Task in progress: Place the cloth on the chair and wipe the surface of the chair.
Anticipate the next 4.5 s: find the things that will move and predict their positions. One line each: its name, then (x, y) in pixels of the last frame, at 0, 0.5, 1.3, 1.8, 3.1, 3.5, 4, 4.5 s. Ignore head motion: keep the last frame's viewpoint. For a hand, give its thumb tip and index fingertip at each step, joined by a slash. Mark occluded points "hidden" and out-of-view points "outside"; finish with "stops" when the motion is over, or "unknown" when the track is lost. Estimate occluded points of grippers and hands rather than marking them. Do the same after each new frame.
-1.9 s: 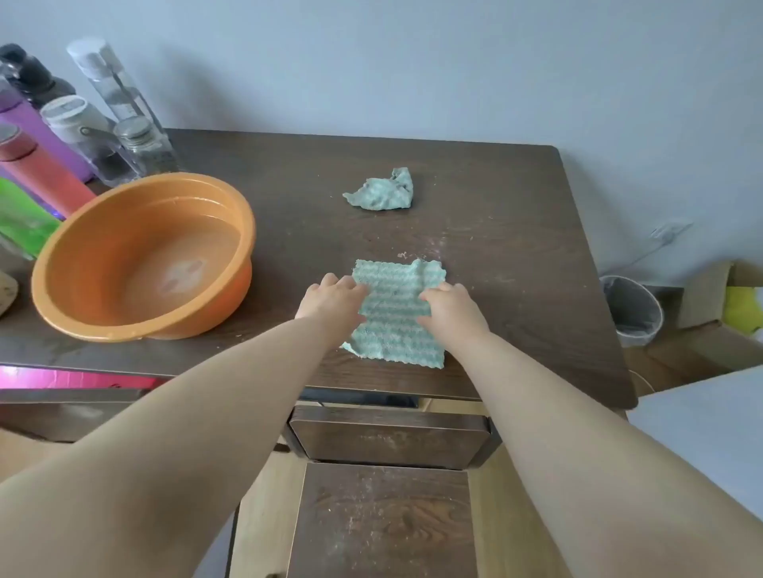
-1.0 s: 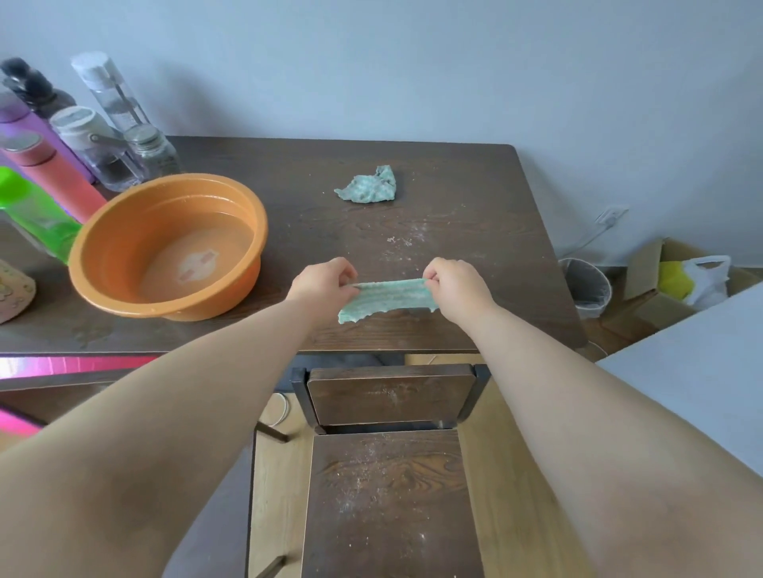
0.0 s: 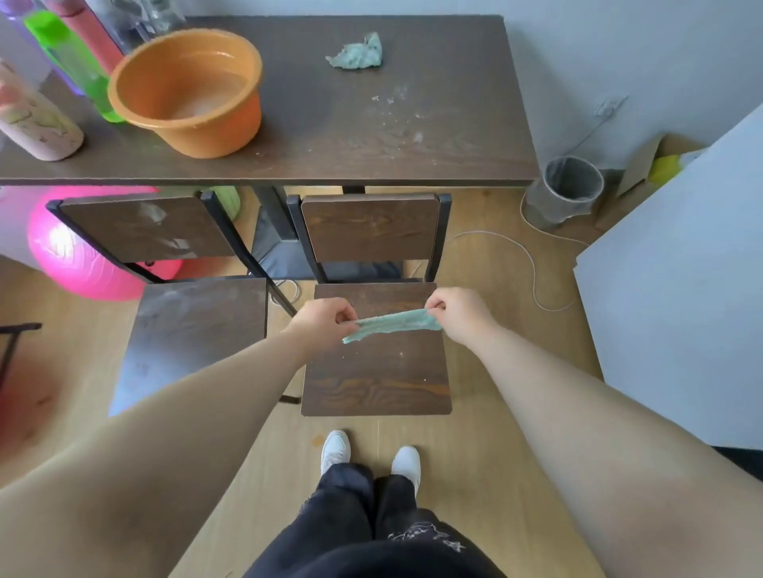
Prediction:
green and white zigzag cloth: (392, 323) (381, 385) (375, 358) (375, 357) (352, 349) (347, 325) (319, 294) (312, 349)
left hand: (356, 324)/(354, 324) (351, 383)/(350, 384) (350, 339)/(348, 338) (343, 358)/(341, 331) (322, 360)/(313, 335) (313, 346)/(302, 323) (302, 330)/(291, 308) (297, 361)/(288, 341)
right hand: (433, 305)/(427, 309) (415, 377)/(409, 380) (402, 337)/(399, 337) (398, 356)/(407, 360) (346, 356)/(355, 338) (346, 327)/(350, 316) (317, 297)/(320, 285) (315, 350)/(308, 347)

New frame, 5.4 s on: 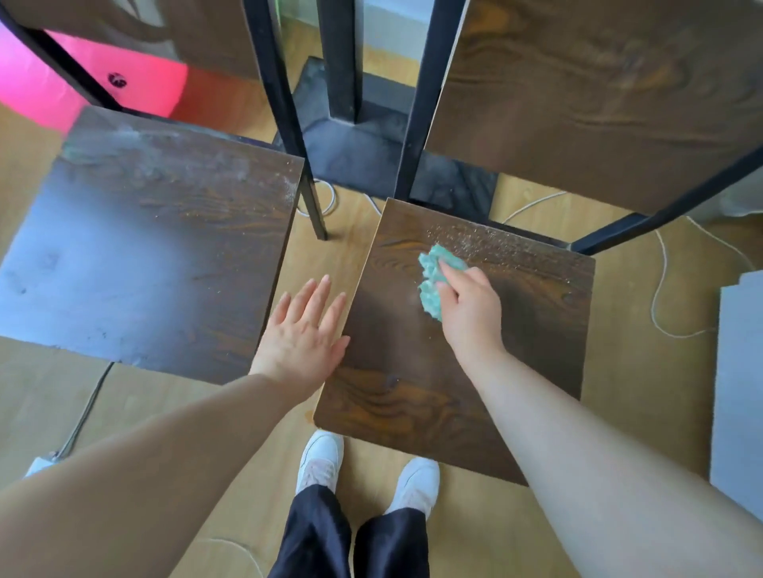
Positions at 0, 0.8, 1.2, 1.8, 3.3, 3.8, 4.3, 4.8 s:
green and white zigzag cloth: (438, 277) (404, 275) (381, 393) (492, 277) (397, 471) (529, 257) (529, 243) (480, 336)
left hand: (347, 332)/(341, 289) (368, 309)/(362, 270) (349, 380)/(345, 336) (378, 315)/(370, 275) (380, 368)/(373, 326) (429, 300)/(424, 259) (474, 270)/(474, 231) (435, 346)/(435, 304)
right hand: (445, 283)/(443, 260) (407, 295)/(405, 266) (387, 417)/(378, 390) (495, 288)/(496, 266) (403, 483)/(398, 482) (528, 260)/(530, 247) (529, 242)/(538, 232) (480, 351)/(477, 332)

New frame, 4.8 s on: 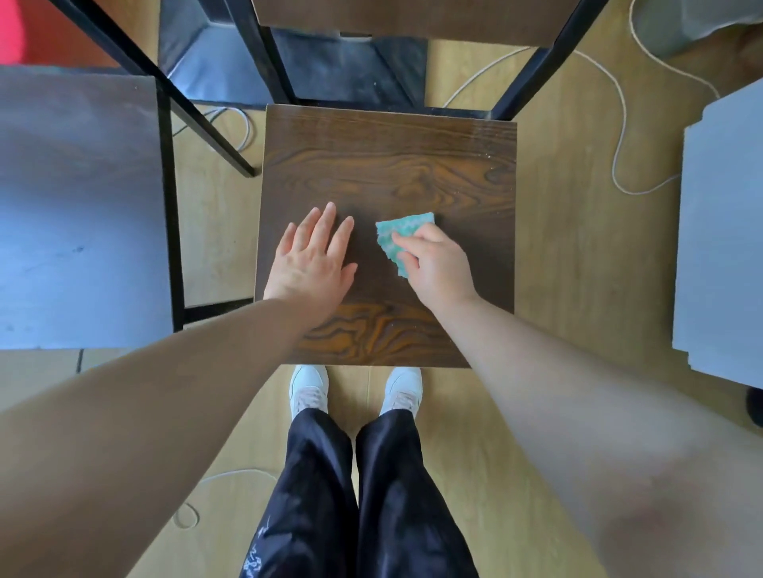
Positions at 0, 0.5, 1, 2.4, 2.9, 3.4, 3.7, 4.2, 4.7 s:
green and white zigzag cloth: (402, 238) (375, 343) (443, 252) (425, 299) (413, 352) (495, 177) (506, 131) (495, 179) (457, 331)
left hand: (351, 259)/(343, 215) (343, 322)/(334, 277) (372, 256)/(364, 209) (400, 279)/(401, 233) (395, 337)/(393, 293) (434, 218)/(434, 167) (460, 165)/(460, 116) (444, 200)/(444, 156) (424, 290)/(425, 243)
right hand: (405, 254)/(399, 234) (381, 359)/(369, 341) (446, 263)/(440, 244) (427, 314)/(420, 289) (414, 365)/(404, 341) (501, 187)/(495, 162) (516, 138)/(507, 117) (500, 191)/(490, 180) (469, 346)/(451, 329)

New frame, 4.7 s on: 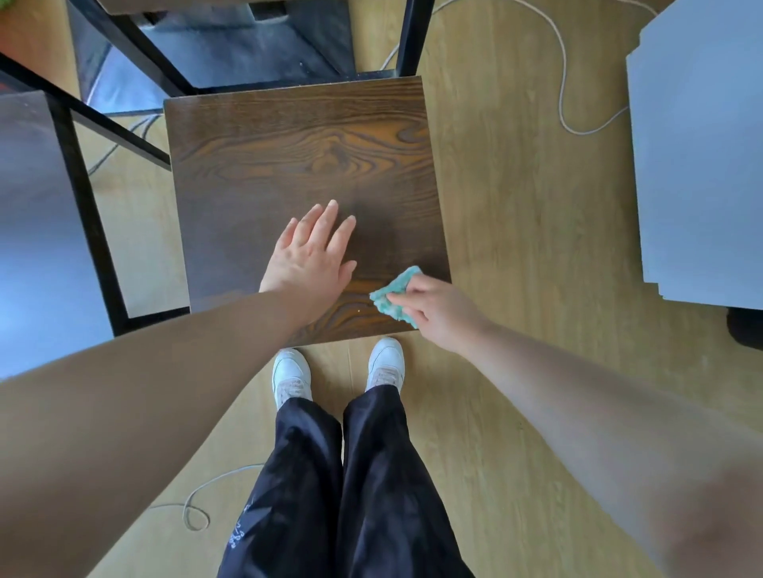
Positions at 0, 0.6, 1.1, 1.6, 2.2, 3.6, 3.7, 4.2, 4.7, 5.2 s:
green and white zigzag cloth: (396, 296) (430, 302) (390, 303) (237, 329) (189, 301) (239, 204) (212, 216) (147, 250) (280, 230) (302, 225)
left hand: (349, 260)/(344, 214) (324, 288)/(315, 244) (281, 314)/(271, 272) (169, 330)/(152, 290) (116, 326)/(92, 282) (136, 263)/(106, 228) (127, 275)/(94, 241) (107, 297)/(76, 264) (222, 217)/(225, 216) (279, 209)/(288, 218)
right hand: (409, 308)/(390, 295) (437, 315)/(431, 291) (390, 319)/(388, 290) (243, 349)/(232, 321) (193, 307)/(186, 286) (239, 218)/(242, 190) (214, 228)/(214, 201) (151, 249)/(143, 228) (288, 233)/(281, 213) (313, 230)/(302, 207)

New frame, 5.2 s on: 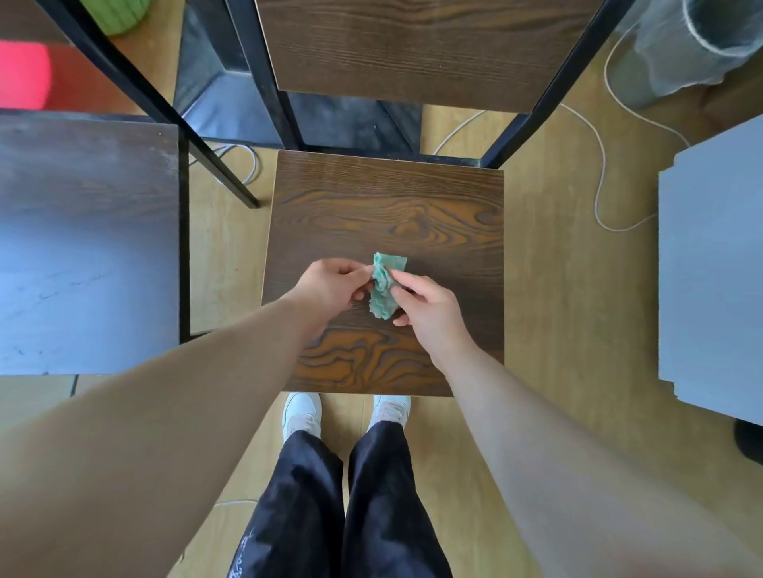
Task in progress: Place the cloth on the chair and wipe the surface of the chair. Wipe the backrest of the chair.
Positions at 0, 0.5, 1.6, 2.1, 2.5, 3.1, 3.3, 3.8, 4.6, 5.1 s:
green and white zigzag cloth: (386, 284) (382, 284) (411, 204) (411, 274) (409, 279) (380, 275) (371, 276) (364, 271) (339, 291) (253, 378)
left hand: (369, 266)/(375, 274) (380, 267)/(380, 269) (356, 201)/(356, 206) (357, 296)/(357, 299) (352, 291)/(348, 268) (320, 291)/(307, 247) (310, 291)/(297, 249) (305, 291)/(291, 247) (276, 279)/(262, 238) (225, 287)/(208, 241)
right hand: (397, 290)/(390, 268) (398, 277)/(392, 268) (463, 208)/(462, 196) (472, 286)/(456, 284) (457, 276)/(469, 269) (391, 276)/(396, 258) (366, 288)/(371, 268) (369, 283)/(366, 259) (349, 305)/(336, 286) (273, 381)/(251, 367)

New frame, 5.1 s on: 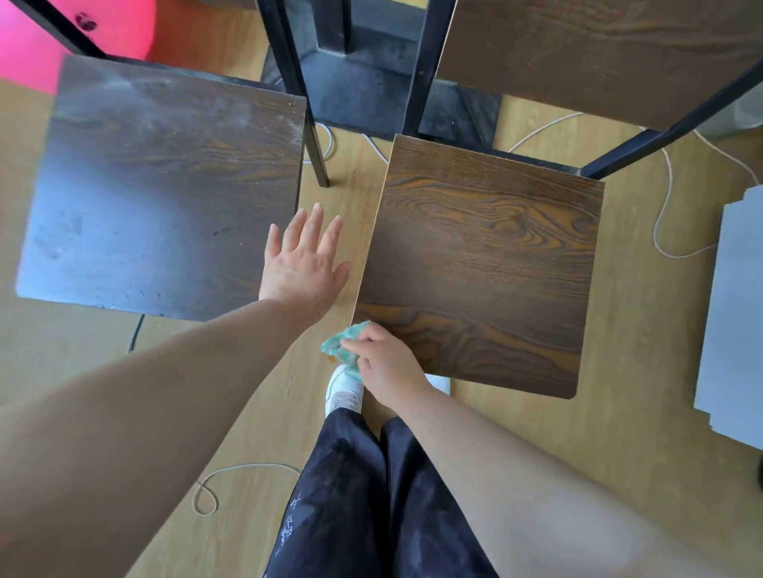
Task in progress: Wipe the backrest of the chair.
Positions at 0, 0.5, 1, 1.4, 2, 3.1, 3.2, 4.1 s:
green and white zigzag cloth: (346, 347) (442, 126) outside (420, 27) (397, 127) outside outside outside
left hand: (344, 257)/(332, 212) (373, 131)/(362, 66) (401, 42)/outside (379, 103)/(370, 47) (348, 153)/(337, 107) (399, 111)/(389, 54) (396, 113)/(386, 58) (420, 123)/(413, 64)
right hand: (365, 352)/(344, 336) (451, 134)/(451, 96) outside (430, 30)/(416, 47) (402, 138)/(402, 127) outside outside (524, 4)/outside

